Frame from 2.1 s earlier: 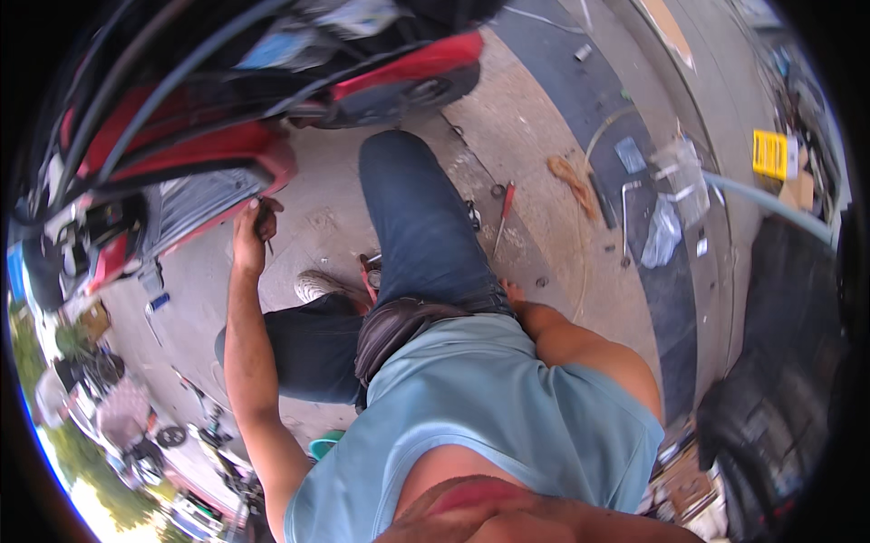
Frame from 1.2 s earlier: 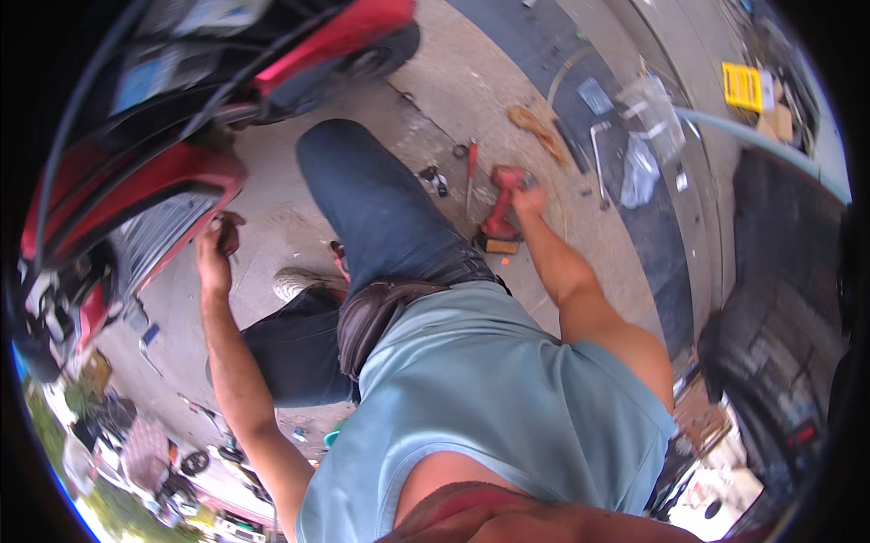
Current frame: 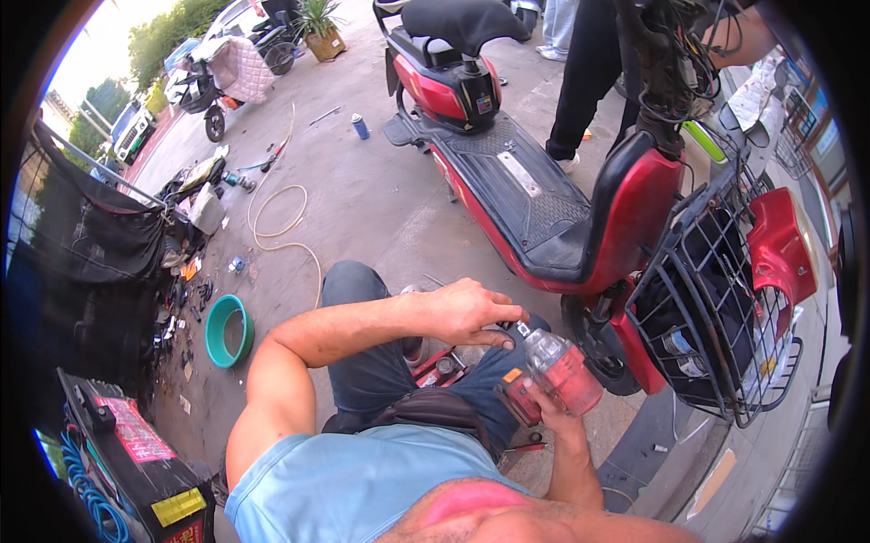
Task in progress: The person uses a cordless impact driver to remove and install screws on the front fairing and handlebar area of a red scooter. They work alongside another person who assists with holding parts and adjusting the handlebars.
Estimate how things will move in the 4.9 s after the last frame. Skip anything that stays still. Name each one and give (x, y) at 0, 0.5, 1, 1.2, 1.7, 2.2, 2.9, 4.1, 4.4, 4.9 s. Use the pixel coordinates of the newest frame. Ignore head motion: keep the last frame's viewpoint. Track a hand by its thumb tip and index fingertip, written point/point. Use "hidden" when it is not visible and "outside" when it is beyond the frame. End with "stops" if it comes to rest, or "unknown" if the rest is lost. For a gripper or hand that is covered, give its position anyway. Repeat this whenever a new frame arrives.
red cordless impact driver: (555, 376) (543, 378) (533, 383) (526, 364) (551, 379) (557, 393) (670, 445) (627, 424) (619, 419) (594, 404)
long metal driver bit: hidden hidden (429, 269) (438, 244) (492, 273) (514, 282) (631, 243) (608, 269) (594, 265) (541, 255)
left hand: (505, 348)/(522, 322) (485, 361)/(491, 342) (484, 355)/(496, 333) (487, 329)/(511, 305) (416, 205)/(395, 192) (456, 211)/(436, 207) (577, 105)/(575, 102) (486, 38)/(529, 24) (474, 90)/(510, 84) (497, 186)/(514, 169)
right hand: (524, 386)/(538, 366) (512, 391)/(517, 374) (499, 388)/(506, 374) (495, 373)/(503, 356) (522, 380)/(531, 361) (530, 392)/(537, 373) (634, 450)/(652, 401) (602, 423)/(617, 382) (591, 417)/(607, 377) (557, 404)/(573, 366)

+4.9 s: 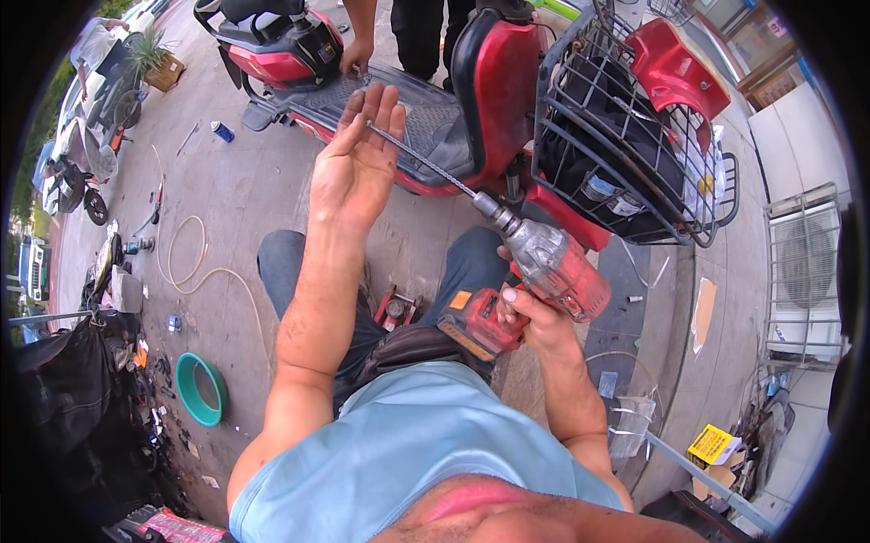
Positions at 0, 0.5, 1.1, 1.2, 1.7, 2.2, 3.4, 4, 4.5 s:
red cordless impact driver: (542, 278) (580, 298) (730, 184) (715, 176) (686, 145) (675, 139) (650, 125) (633, 128) (726, 250)
long metal driver bit: (423, 160) (463, 124) hidden hidden hidden hidden hidden hidden hidden
left hand: (352, 116)/(362, 94) (385, 47)/(401, 25) outside outside outside outside outside outside (314, 62)/(351, 56)
right hand: (506, 293)/(504, 251) (540, 300)/(561, 252) (748, 139)/(716, 106) (740, 105)/(713, 87) (706, 44)/(693, 50) (685, 23)/(680, 36) (662, 10)/(655, 18) (652, 7)/(648, 17) (760, 244)/(721, 170)

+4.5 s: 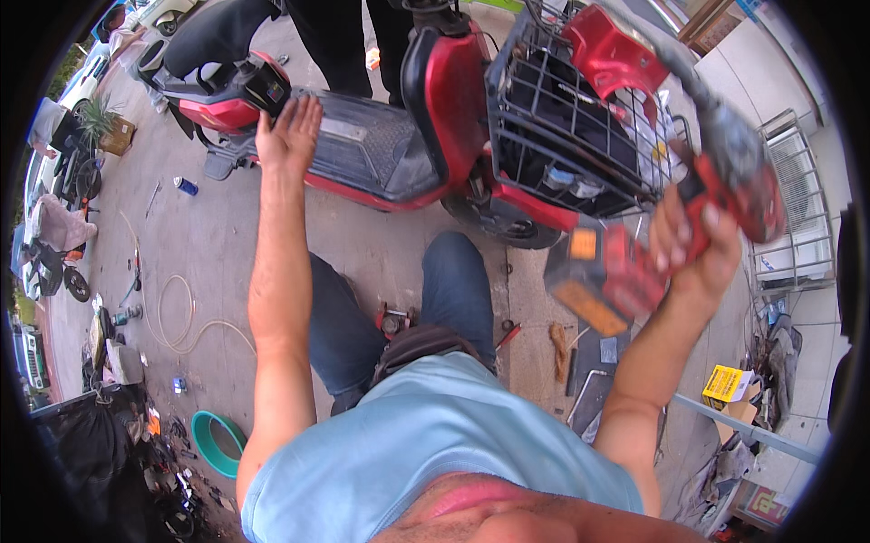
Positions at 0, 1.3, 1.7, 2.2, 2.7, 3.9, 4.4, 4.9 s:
red cordless impact driver: (691, 217) hidden (835, 250) (766, 128) (682, 84) (627, 49) (608, 48) (611, 21)
long metal driver bit: hidden (750, 71) outside outside outside outside outside outside
left hand: (273, 105)/(307, 91) outside outside outside outside outside stops

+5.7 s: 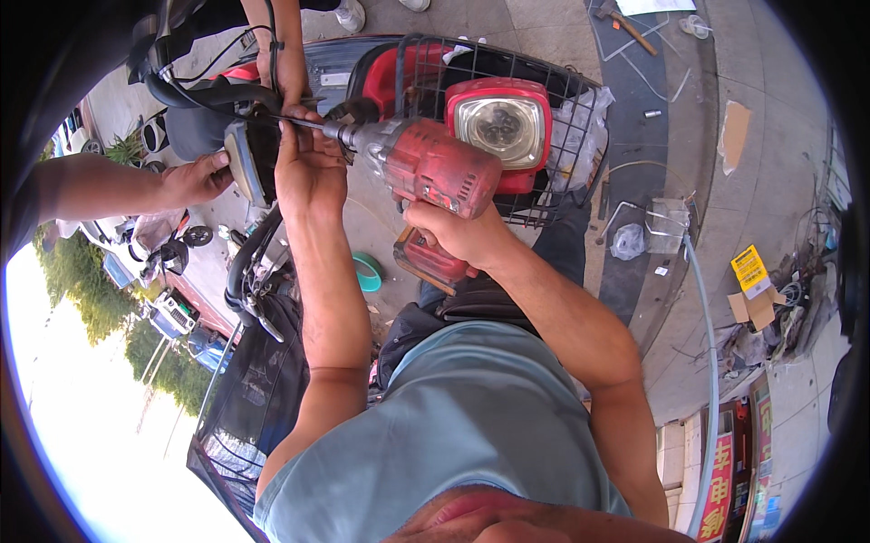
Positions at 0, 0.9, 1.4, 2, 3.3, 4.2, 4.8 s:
red cordless impact driver: (435, 183) (436, 193) (547, 280) (508, 399) (389, 223) (345, 213) (353, 206)
long metal driver bit: (302, 122) (308, 119) (395, 147) (431, 268) (384, 144) (341, 135) (357, 115)
left hand: (279, 126)/(296, 114) (279, 129)/(231, 104) (210, 273)/(192, 235) (230, 160)/(247, 148) (333, 68)/(330, 62) (285, 110)/(290, 114) (293, 101)/(301, 105)
right hand: (409, 211)/(402, 188) (407, 198)/(404, 189) (514, 301)/(500, 244) (478, 406)/(503, 362) (380, 218)/(397, 209) (332, 202)/(354, 187) (343, 190)/(359, 182)

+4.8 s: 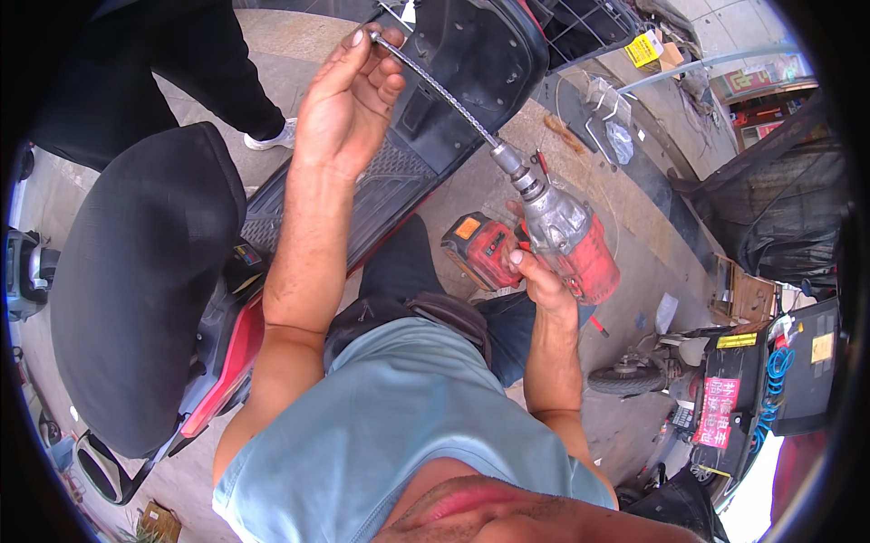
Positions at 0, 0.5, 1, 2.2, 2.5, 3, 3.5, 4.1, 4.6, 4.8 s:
red cordless impact driver: (551, 247) (418, 250) (373, 200) (304, 130) (274, 123) (273, 119) (273, 114) (277, 123) (325, 163) (340, 214)
long metal driver bit: (438, 90) (447, 50) (423, 29) (407, 13) (381, 2) outside outside outside outside outside
left hand: (355, 39)/(380, 33) outside outside outside (245, 144)/(257, 123) (254, 166)/(267, 135) (245, 163)/(262, 138) (259, 149)/(276, 117) (247, 62)/(298, 23) (264, 34)/(315, 9)
right hand: (511, 253)/(516, 214) (381, 291)/(393, 203) (344, 231)/(390, 148) (279, 172)/(324, 110) (240, 167)/(282, 114) (247, 160)/(282, 119) (257, 156)/(282, 114) (265, 148)/(302, 87) (272, 175)/(316, 104) (293, 208)/(323, 133)

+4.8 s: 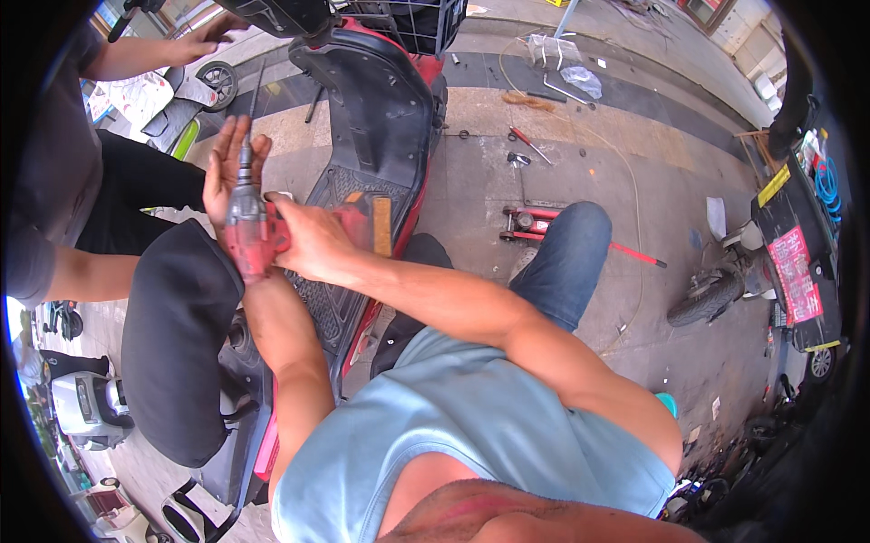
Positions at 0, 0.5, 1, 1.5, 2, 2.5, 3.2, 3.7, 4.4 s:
red cordless impact driver: (265, 231) (478, 253) (559, 192) (546, 203) (563, 135) (563, 135) (563, 135) hidden hidden
long metal driver bit: (256, 95) (410, 216) (467, 202) (497, 196) (528, 125) (528, 125) hidden hidden hidden
red headlight fairing: hidden hidden outside outside outside outside outside (290, 11) (287, 9)
left hand: (206, 155)/(231, 123) (400, 230)/(418, 219) (399, 176)/(399, 167) (349, 127)/(304, 131) (278, 17)/outside (295, 9)/outside (298, 15)/(250, 25) (276, 28)/(222, 40) outside
right hand: (276, 255)/(273, 197) (488, 255)/(469, 243) (558, 202)/(550, 193) (542, 215)/(534, 206) outside outside (379, 33)/(359, 3) outside outside

